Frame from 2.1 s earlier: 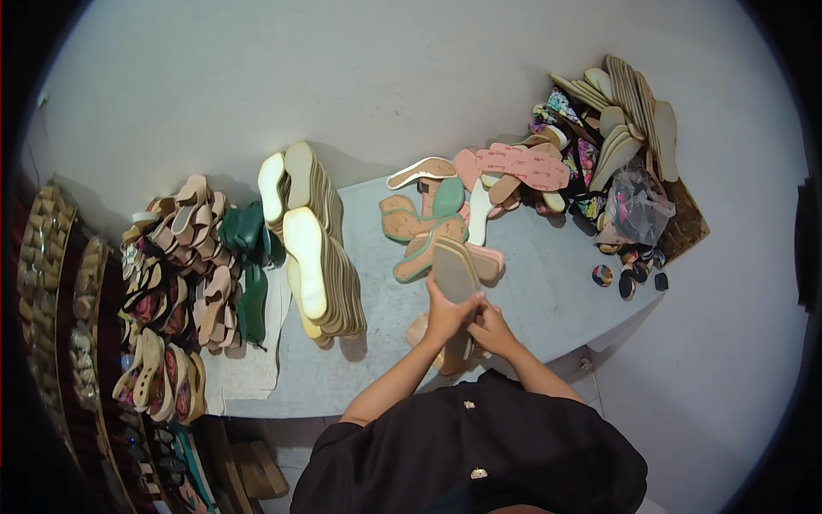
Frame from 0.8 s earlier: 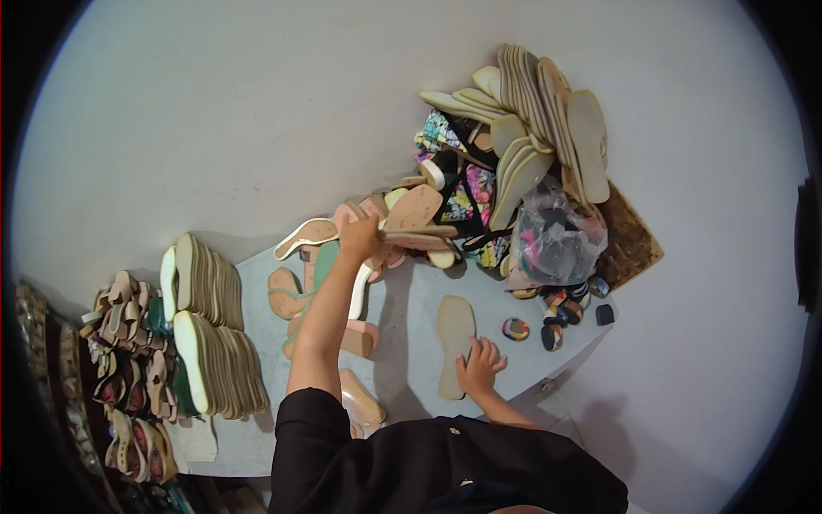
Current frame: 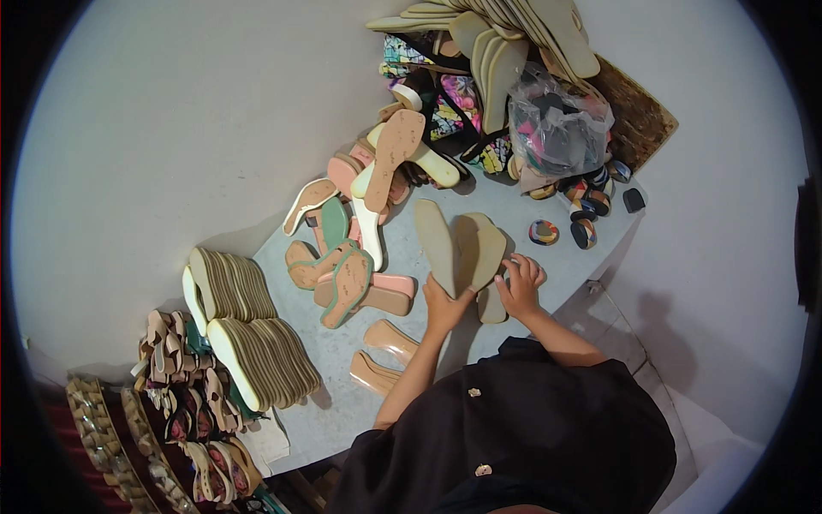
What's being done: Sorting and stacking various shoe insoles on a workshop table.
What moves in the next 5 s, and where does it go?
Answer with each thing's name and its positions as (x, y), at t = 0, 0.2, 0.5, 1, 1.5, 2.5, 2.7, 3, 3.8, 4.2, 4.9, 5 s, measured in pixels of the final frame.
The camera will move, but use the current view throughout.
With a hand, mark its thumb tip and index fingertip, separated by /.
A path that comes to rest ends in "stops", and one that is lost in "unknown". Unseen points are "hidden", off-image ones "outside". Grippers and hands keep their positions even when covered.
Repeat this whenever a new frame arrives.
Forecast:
stack of beige insoles: (491, 289) (491, 289) (491, 289) (491, 289) (477, 281) (480, 300) (479, 300) (476, 299) (468, 296) (475, 289) stops
bunch of pink-backed beige insoles: (452, 253) (448, 254) (432, 259) (484, 262) hidden hidden hidden hidden hidden hidden hidden hidden
cream insole with tan printed back: (392, 158) (392, 158) (392, 158) (392, 158) (392, 158) (392, 158) (392, 158) (392, 158) (392, 158) (392, 158) (396, 163) (386, 178)
left hand: (470, 291)/(441, 268) (452, 290)/(431, 274) (454, 297)/(434, 282) (486, 286)/(465, 273) (451, 283)/(460, 282) (441, 286)/(437, 274) (447, 286)/(439, 276) (473, 301)/(444, 277) (459, 284)/(435, 275) (444, 257)/(422, 243) (388, 208)/(377, 193) (388, 226)/(380, 215)
right hand: (498, 280)/(506, 264) (499, 270)/(505, 264) (505, 234)/(505, 233) (505, 236)/(511, 237) (478, 284)/(496, 250) (487, 303)/(487, 279) (488, 302)/(488, 282) (489, 303)/(486, 270) (499, 295)/(506, 280) (496, 300)/(508, 268) (495, 303)/(501, 275) (496, 306)/(499, 279)

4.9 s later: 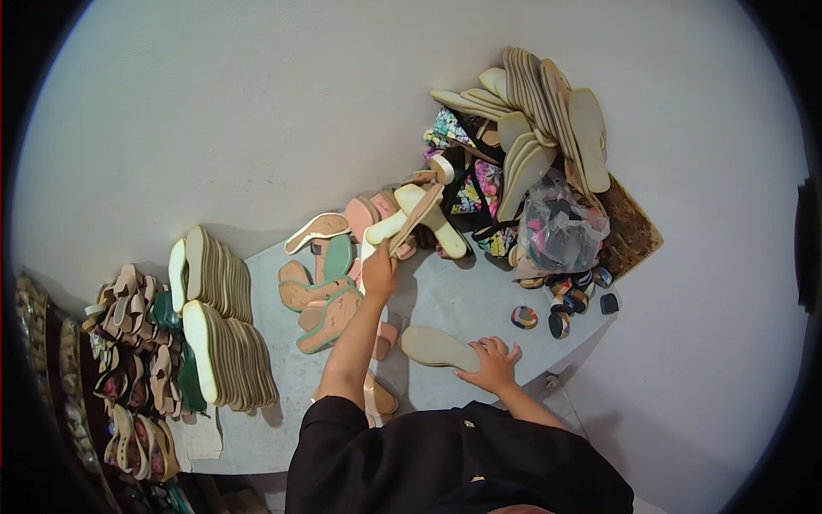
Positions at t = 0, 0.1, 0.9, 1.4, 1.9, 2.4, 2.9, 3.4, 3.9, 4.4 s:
stack of beige insoles: (452, 352) (452, 352) (470, 328) (466, 330) (466, 334) (467, 339) stops
cream insole with tan printed back: (414, 222) (402, 232) (428, 323) (464, 323) (464, 327) (459, 328) (465, 337) (465, 337) hidden hidden
cream insole with yellowed edge: (434, 221) (434, 221) (434, 221) (434, 221) (434, 221) (434, 221) (433, 216) (464, 302) (472, 336) (468, 337)
pale cream insole: (389, 226) (389, 226) (389, 226) (389, 226) (389, 226) (389, 226) (389, 226) (389, 226) (409, 214) (408, 210)
left hand: (392, 260)/(386, 244) (388, 276)/(383, 264) (433, 364)/(429, 353) (461, 376)/(457, 361) (435, 364)/(430, 353) (429, 355)/(423, 343) (412, 359)/(406, 348) (392, 323)/(387, 313) (384, 251)/(371, 230) (386, 246)/(373, 223)
right hand: (465, 369)/(476, 346) (465, 372)/(473, 349) (473, 352)/(495, 326) (476, 351)/(484, 321) (479, 358)/(483, 329) (463, 333)/(476, 304) (449, 255)/(457, 236) (491, 338)/(493, 322) (490, 380)/(496, 365) (484, 381)/(492, 366)

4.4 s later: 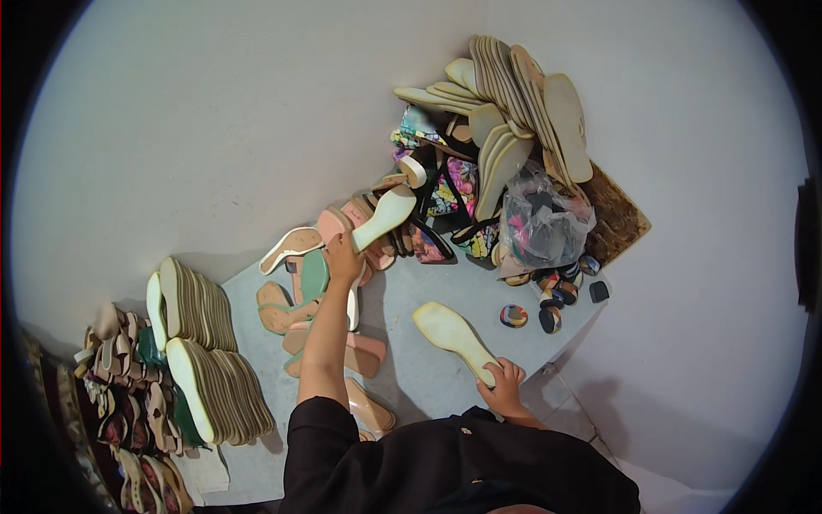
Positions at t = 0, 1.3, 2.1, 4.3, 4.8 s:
stack of beige insoles: (462, 351) (458, 339) (458, 336) (309, 351) (264, 369)
pale cream insole: (383, 218) (456, 338) (453, 337) (289, 360) (245, 378)
left hand: (364, 256)/(348, 232) (415, 358)/(399, 341) (405, 360)/(394, 348) (234, 456)/(222, 451) (243, 444)/(229, 438)
right hand: (480, 384)/(487, 369) (466, 350)/(479, 323) (474, 358)/(479, 325) (326, 358)/(331, 347) (275, 385)/(287, 363)

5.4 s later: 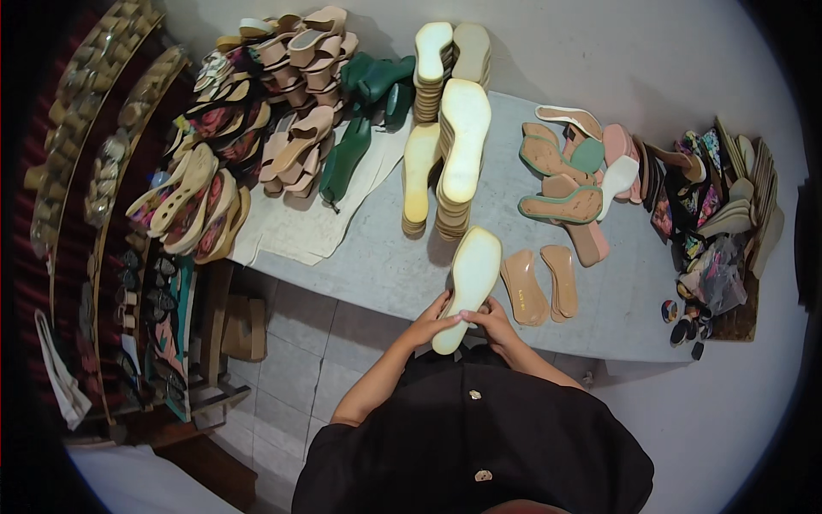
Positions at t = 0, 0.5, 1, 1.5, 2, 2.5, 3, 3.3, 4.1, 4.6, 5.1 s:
stack of beige insoles: (467, 290) (438, 289) (436, 289) (441, 294) (436, 296) (418, 296) stops
pale cream insole: (469, 287) (437, 289) (435, 289) (439, 293) (436, 295) (422, 295) stops
bunch of grey-beige insoles: (767, 242) (767, 242) (767, 242) (767, 242) (767, 242) (767, 242) (767, 242) (767, 242) (766, 245) (687, 254) (676, 255)
left hand: (458, 314)/(452, 293) (436, 308)/(437, 301) (431, 307)/(429, 302) (434, 302)/(423, 280) (428, 298)/(416, 272) (494, 267)/(491, 248) (622, 274)/(625, 262) (668, 269)/(670, 263) (670, 246)/(671, 243) (673, 254)/(669, 259) (675, 275)/(670, 263)
right hand: (464, 312)/(469, 296) (438, 308)/(439, 302) (438, 311)/(442, 300) (451, 305)/(466, 288) (457, 299)/(468, 280) (548, 301)/(550, 291) (661, 310)/(663, 303) (729, 280)/(738, 279) (749, 264)/(755, 264) (678, 291)/(677, 281) (660, 295)/(666, 280)

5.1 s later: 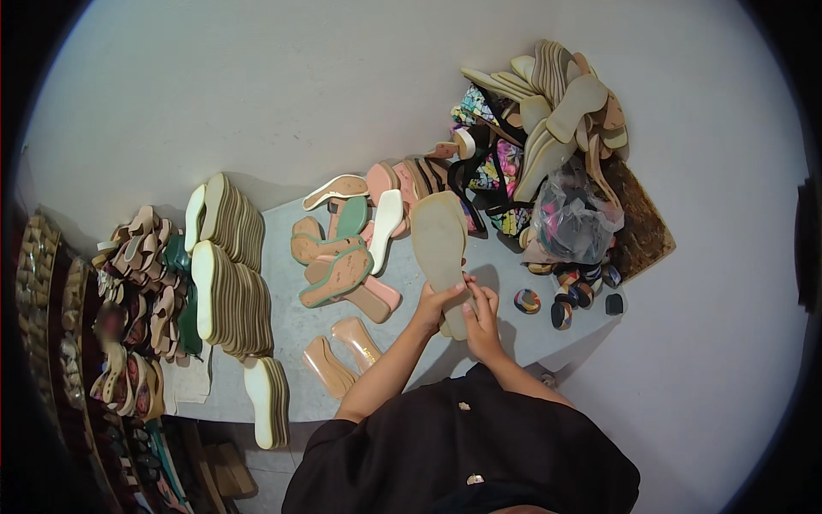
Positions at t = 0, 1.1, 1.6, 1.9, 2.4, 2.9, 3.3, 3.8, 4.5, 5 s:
bunch of grey-beige insoles: (442, 261) (430, 256) (411, 248) (416, 260) (419, 255) (409, 252) (408, 249) (403, 273) (281, 349) (204, 335)
grey-beige insole: (575, 107) (575, 107) (461, 199) (419, 256) (422, 253) (412, 251) (407, 249) hidden hidden hidden
grey-beige insole: hidden hidden (577, 103) (577, 103) (577, 103) (581, 103) (540, 118) (403, 272) (270, 353) (199, 336)
left hand: (456, 281)/(463, 265) (446, 275)/(452, 270) (401, 268)/(435, 259) (404, 287)/(442, 261) (440, 282)/(444, 266) (429, 278)/(429, 264) (413, 263)/(429, 258) (390, 298)/(428, 279) (302, 384)/(294, 355) (209, 349)/(210, 341)
right hand: (464, 307)/(471, 284) (556, 149)/(562, 151) (479, 276)/(472, 265) (463, 319)/(457, 312) (458, 321)/(468, 301) (570, 148)/(596, 135) (547, 186)/(553, 165) (438, 353)/(428, 340) (316, 401)/(311, 377) (211, 349)/(208, 319)

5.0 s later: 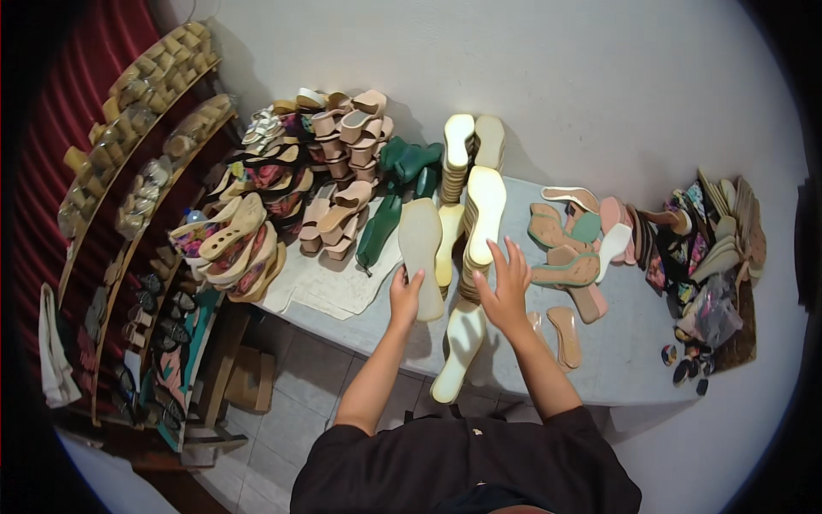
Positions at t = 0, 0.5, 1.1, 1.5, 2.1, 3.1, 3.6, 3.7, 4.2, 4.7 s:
bunch of grey-beige insoles: (421, 254) (448, 239) (448, 243) (448, 244) (447, 237) hidden hidden hidden hidden hidden
grey-beige insole: (421, 253) (447, 237) (447, 240) (448, 242) (447, 235) hidden hidden hidden hidden hidden
bunch of dark grey insoles: (744, 218) (744, 218) (744, 218) (744, 218) (744, 218) (744, 218) (744, 215) (741, 215) (736, 227) (674, 292)
left hand: (422, 272)/(415, 263) (447, 246)/(440, 246) (446, 248)/(442, 246) (450, 251)/(435, 244) (447, 248)/(439, 224) (632, 302)/(637, 284) (673, 285)/(677, 275) (672, 285)/(676, 276) (672, 286)/(674, 276) (677, 297)/(674, 299)

